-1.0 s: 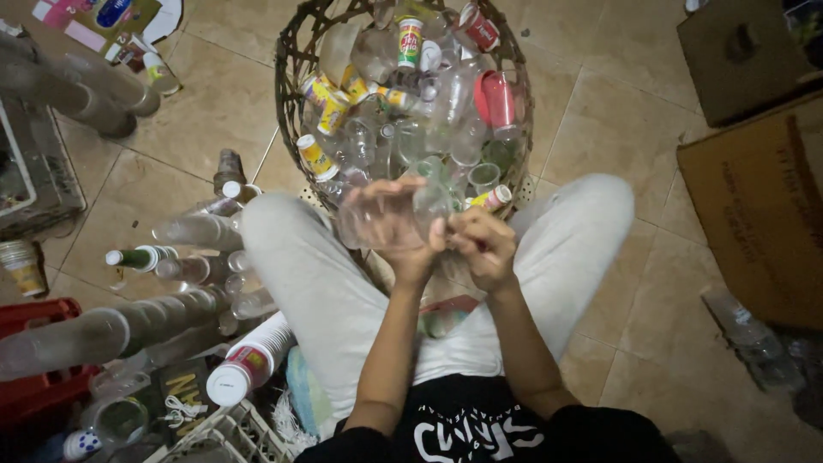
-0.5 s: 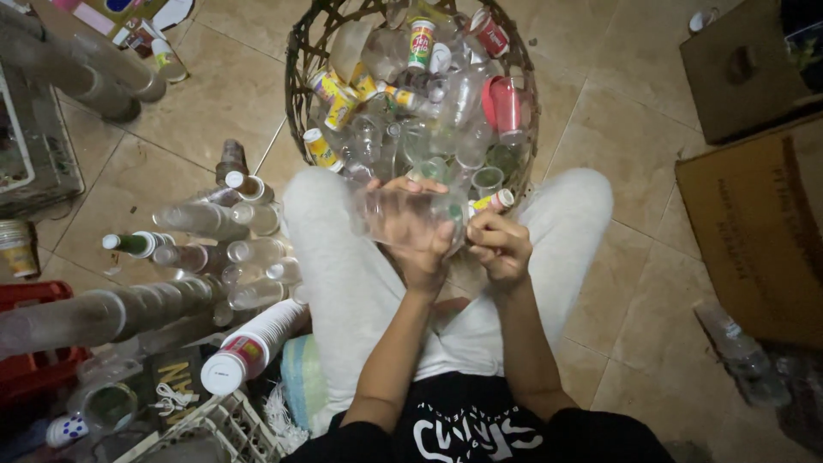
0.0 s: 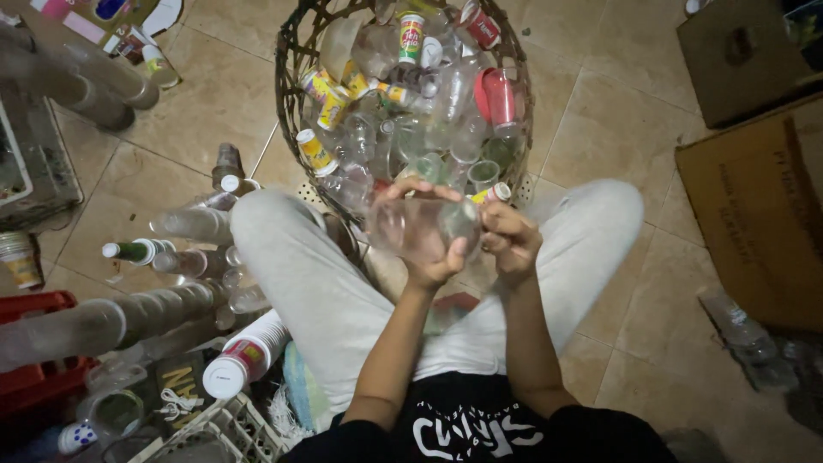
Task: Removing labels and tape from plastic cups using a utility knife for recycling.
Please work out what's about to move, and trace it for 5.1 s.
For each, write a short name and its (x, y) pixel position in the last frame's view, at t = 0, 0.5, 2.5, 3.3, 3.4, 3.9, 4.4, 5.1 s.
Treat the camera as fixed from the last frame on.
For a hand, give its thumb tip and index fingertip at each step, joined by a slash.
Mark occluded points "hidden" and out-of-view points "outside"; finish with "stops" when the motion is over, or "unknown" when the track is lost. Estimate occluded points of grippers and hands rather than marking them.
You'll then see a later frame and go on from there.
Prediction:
clear plastic cup: (424, 226) (404, 209) hidden hidden hidden hidden hidden hidden
red utility knife: (489, 229) (475, 235) (479, 206) (483, 209) (477, 208) (481, 220) (457, 237) (464, 239)
clear plastic cup: hidden hidden (429, 185) (437, 186) (433, 184) (435, 192) (412, 208) (382, 181)
left hand: (468, 237)/(398, 186) (438, 214)/(361, 179) unknown
right hand: (482, 235)/(475, 225) (450, 250)/(448, 242) (468, 184)/(482, 165) (474, 183)/(487, 165) (470, 183)/(484, 165) (472, 191)/(485, 173) (450, 210)/(459, 201) (441, 213)/(442, 198)

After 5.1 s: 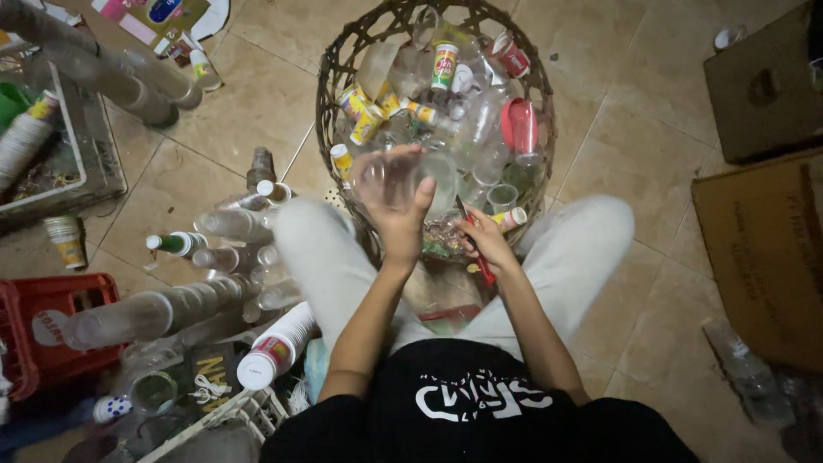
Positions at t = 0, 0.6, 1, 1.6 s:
red utility knife: (477, 247) (486, 228) (495, 231) (491, 245)
clear plastic cup: (404, 183) (413, 154) (425, 164) (439, 188)
left hand: (432, 177)/(373, 155) (452, 168)/(394, 122) (391, 152)/(428, 125) (402, 195)/(434, 143)
right hand: (456, 221)/(457, 206) (457, 232)/(471, 225) (490, 241)/(491, 212) (479, 249)/(473, 234)

